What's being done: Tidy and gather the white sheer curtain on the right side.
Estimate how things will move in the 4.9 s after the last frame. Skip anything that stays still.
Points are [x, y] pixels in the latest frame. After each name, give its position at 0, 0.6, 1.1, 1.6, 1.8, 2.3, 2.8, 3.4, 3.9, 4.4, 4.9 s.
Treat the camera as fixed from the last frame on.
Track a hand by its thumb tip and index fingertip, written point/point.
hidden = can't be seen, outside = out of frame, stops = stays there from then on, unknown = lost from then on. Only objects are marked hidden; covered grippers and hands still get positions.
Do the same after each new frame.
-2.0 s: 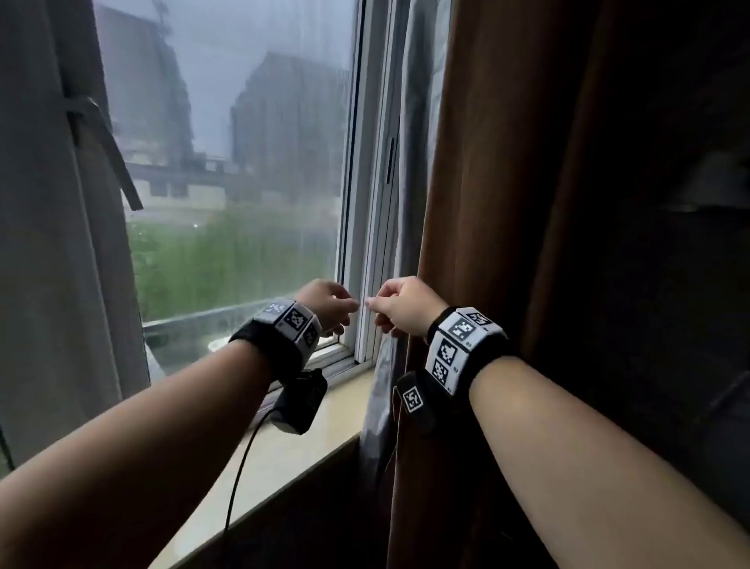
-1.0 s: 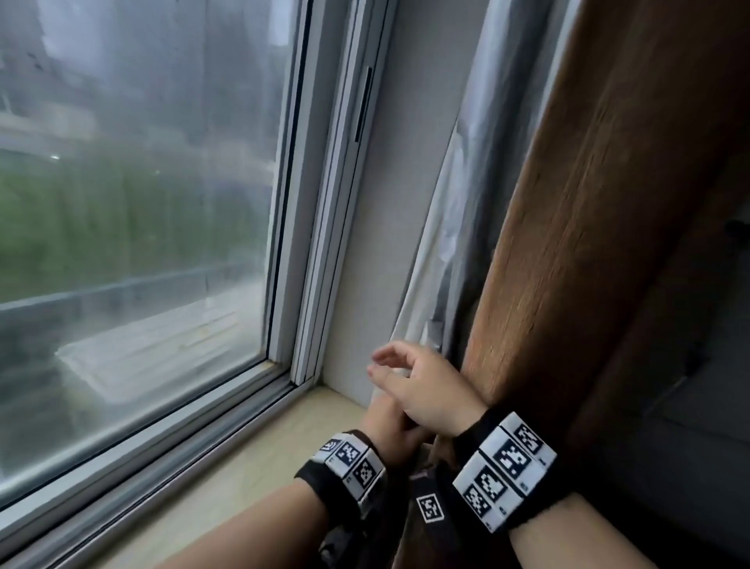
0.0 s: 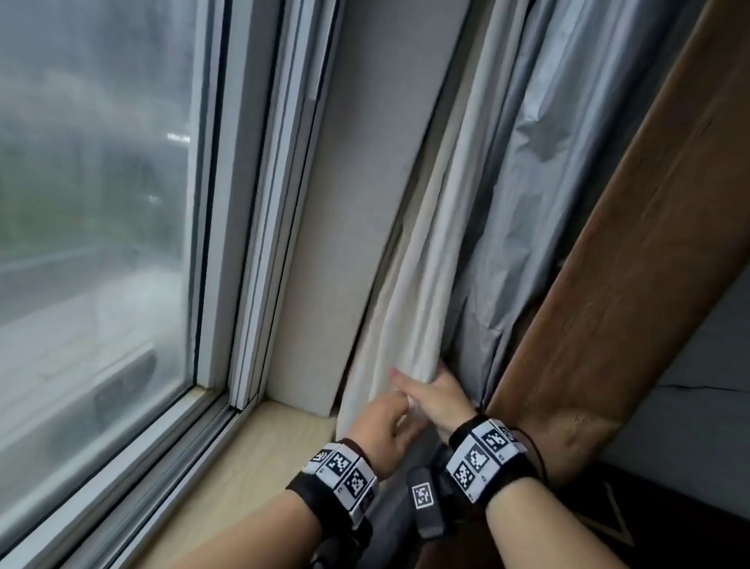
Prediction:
white sheer curtain: [434, 241] [452, 273] [453, 260] [460, 268] [464, 259] [470, 245] [468, 251] [479, 246] [475, 247] [478, 255] [484, 249]
brown blackout curtain with grey lining: [627, 270] [658, 300] [695, 282] stops
left hand: [427, 414]/[424, 414] [418, 371]/[390, 348] [446, 404]/[458, 393] [400, 370]/[379, 344] [397, 347]/[367, 331] [482, 390]/[493, 375] [405, 366]/[384, 344] [396, 334]/[387, 339] [484, 424]/[503, 395] [406, 344]/[370, 315] [410, 321]/[402, 327]
right hand: [384, 369]/[402, 360] [452, 366]/[463, 361] [449, 336]/[437, 352] [468, 355]/[467, 364] [475, 357]/[474, 365] [473, 339]/[467, 348] [482, 353]/[480, 361] [512, 356]/[507, 366] [459, 351]/[467, 356] [494, 357]/[496, 355] [501, 357]/[500, 363]

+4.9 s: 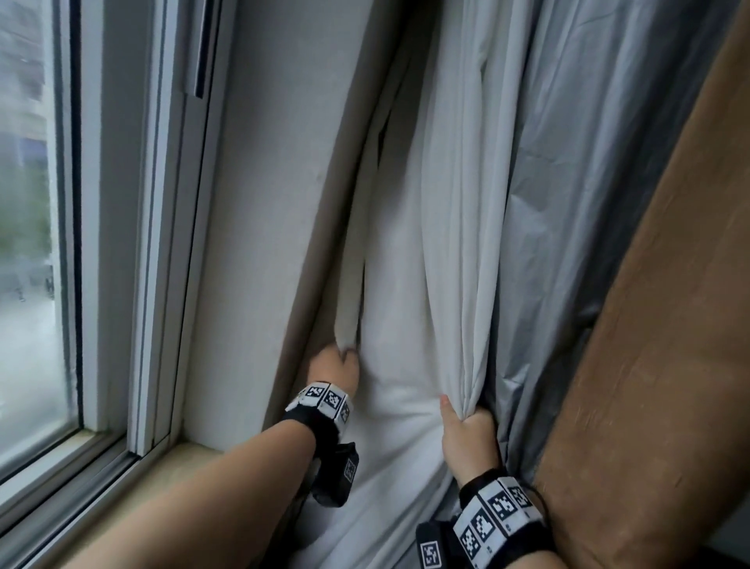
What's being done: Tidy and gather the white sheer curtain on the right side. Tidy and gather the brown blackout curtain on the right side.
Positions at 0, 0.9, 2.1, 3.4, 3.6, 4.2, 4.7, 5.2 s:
white sheer curtain: [422, 270] [407, 281] [382, 259] [421, 317] [419, 316] [378, 287] [406, 309] [401, 313]
brown blackout curtain with grey lining: [656, 305] [656, 305] [656, 305] [708, 394] [651, 369] [642, 319] [650, 365] [553, 364]
left hand: [350, 350]/[344, 355] [362, 364]/[314, 339] [384, 403]/[381, 398] [473, 526]/[434, 446] [473, 528]/[432, 440] [387, 468]/[383, 427] [460, 499]/[447, 448] [466, 478]/[457, 446]
right hand: [443, 393]/[443, 399] [428, 381]/[433, 382] [374, 416]/[368, 400] [500, 561]/outside outside/[550, 561] [400, 445]/[430, 438] [493, 491]/[492, 485] [526, 522]/[583, 494]

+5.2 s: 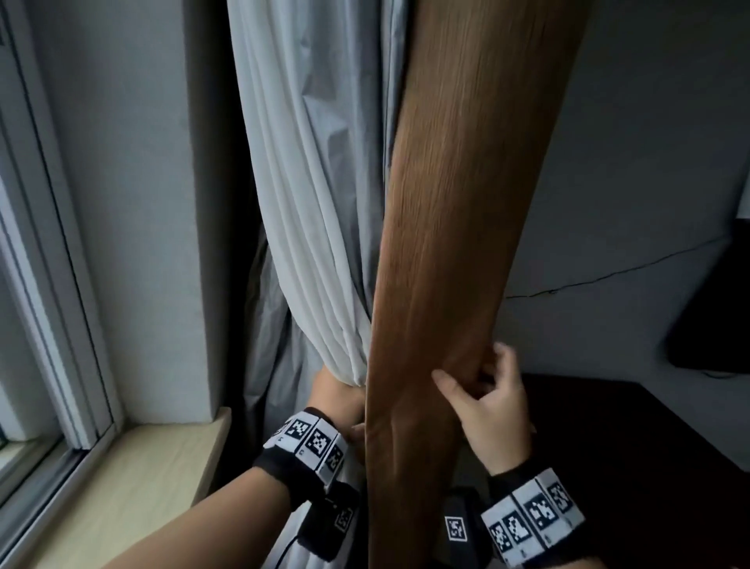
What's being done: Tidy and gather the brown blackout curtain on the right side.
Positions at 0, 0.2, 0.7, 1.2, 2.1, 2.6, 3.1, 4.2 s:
white sheer curtain: [307, 246] [306, 248] [321, 268] [312, 270] hidden hidden [250, 256] [243, 237]
brown blackout curtain with grey lining: [443, 258] [440, 256] [484, 259] [471, 273] hidden hidden [380, 257] [354, 258]
left hand: [390, 364]/[382, 345] [366, 368]/[363, 356] [403, 374]/[396, 343] [387, 363]/[371, 332] unknown
right hand: [434, 375]/[473, 345] [351, 421]/[396, 383] [420, 327]/[458, 313] [476, 341]/[458, 333] unknown

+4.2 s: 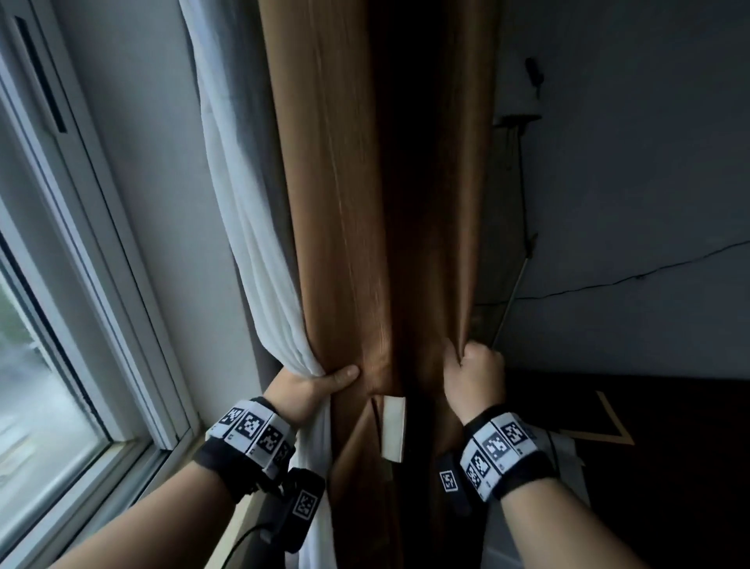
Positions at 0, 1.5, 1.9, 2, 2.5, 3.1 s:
white sheer curtain: [260, 258] [215, 375] [216, 369] [217, 376] [199, 370] [191, 369]
brown blackout curtain with grey lining: [387, 264] [319, 260] stops
left hand: [361, 369]/[342, 333] [292, 398]/[286, 351] [294, 385]/[283, 344] [294, 396]/[287, 348] [289, 382]/[274, 344] [281, 373]/[263, 354]
right hand: [440, 339]/[450, 368] [388, 334]/[397, 329] [328, 372]/[317, 379] [310, 370]/[304, 338] [263, 441]/[254, 423] [372, 332]/[395, 320]

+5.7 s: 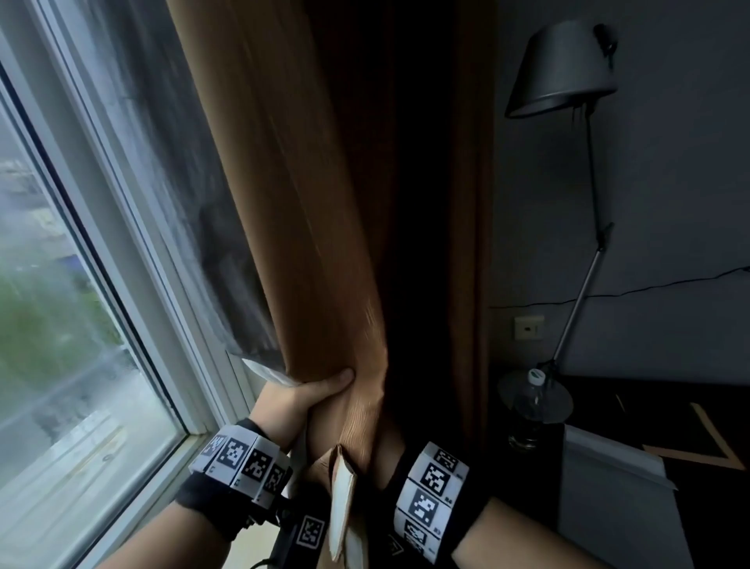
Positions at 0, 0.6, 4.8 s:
white sheer curtain: hidden [251, 356] [256, 374]
brown blackout curtain with grey lining: hidden [366, 265] [314, 242]

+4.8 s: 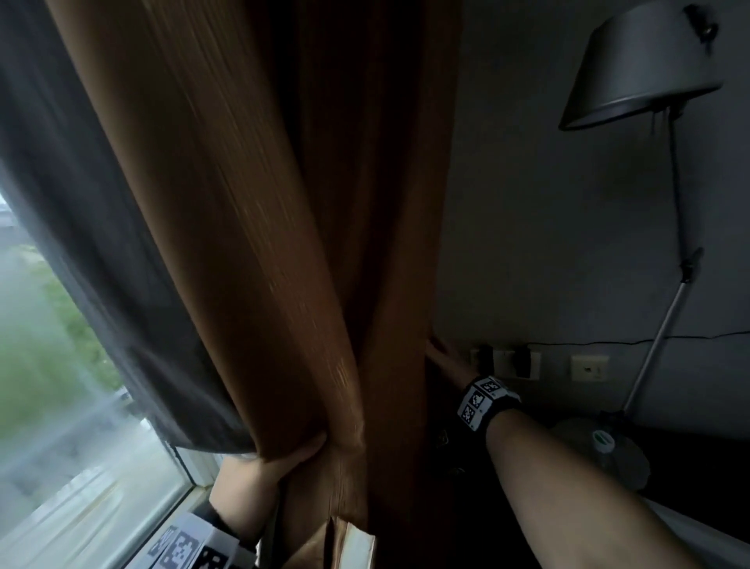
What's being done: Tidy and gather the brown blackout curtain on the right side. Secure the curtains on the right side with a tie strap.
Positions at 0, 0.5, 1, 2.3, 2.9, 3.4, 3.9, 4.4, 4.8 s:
white sheer curtain: [240, 458] [250, 428] [259, 403] [246, 392] [257, 371] [265, 369] [268, 367] [272, 352] [251, 407]
brown blackout curtain with grey lining: [328, 282] [350, 290] [376, 301] [369, 327] [396, 333] [402, 333] [409, 339] [416, 338] [374, 355]
brown tie strap with white velcro: [354, 547] [354, 547] [354, 547] [354, 547] [399, 529] [391, 541] [412, 546] outside outside

